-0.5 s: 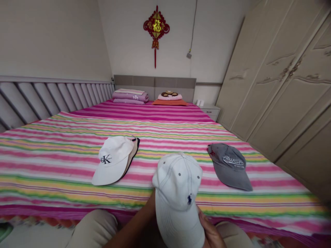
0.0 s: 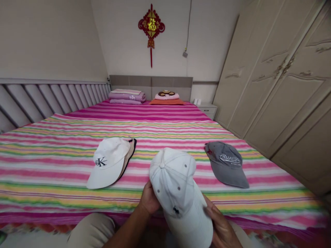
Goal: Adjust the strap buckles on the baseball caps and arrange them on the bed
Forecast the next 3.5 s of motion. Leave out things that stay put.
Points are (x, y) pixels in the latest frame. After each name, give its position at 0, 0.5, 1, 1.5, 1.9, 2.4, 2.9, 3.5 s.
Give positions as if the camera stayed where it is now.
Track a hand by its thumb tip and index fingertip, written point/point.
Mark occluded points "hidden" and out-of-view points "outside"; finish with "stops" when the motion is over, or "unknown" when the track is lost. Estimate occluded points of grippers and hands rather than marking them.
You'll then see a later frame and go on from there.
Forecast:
pale blue polo-logo baseball cap: (177, 193) (183, 200) (187, 196) (191, 167) (196, 156) stops
left hand: (159, 177)/(166, 178) (163, 181)/(172, 183) (169, 175)/(176, 177) (177, 152)/(182, 151) (184, 145)/(188, 144) (186, 146)/(189, 146) (182, 156)/(181, 157) (152, 190)/(150, 188)
right hand: (206, 207)/(194, 189) (205, 191)/(195, 188) (210, 188)/(203, 186) (209, 192)/(208, 181) (209, 178)/(210, 172) (210, 176)/(212, 173) (211, 176)/(212, 175) (202, 183)/(203, 192)

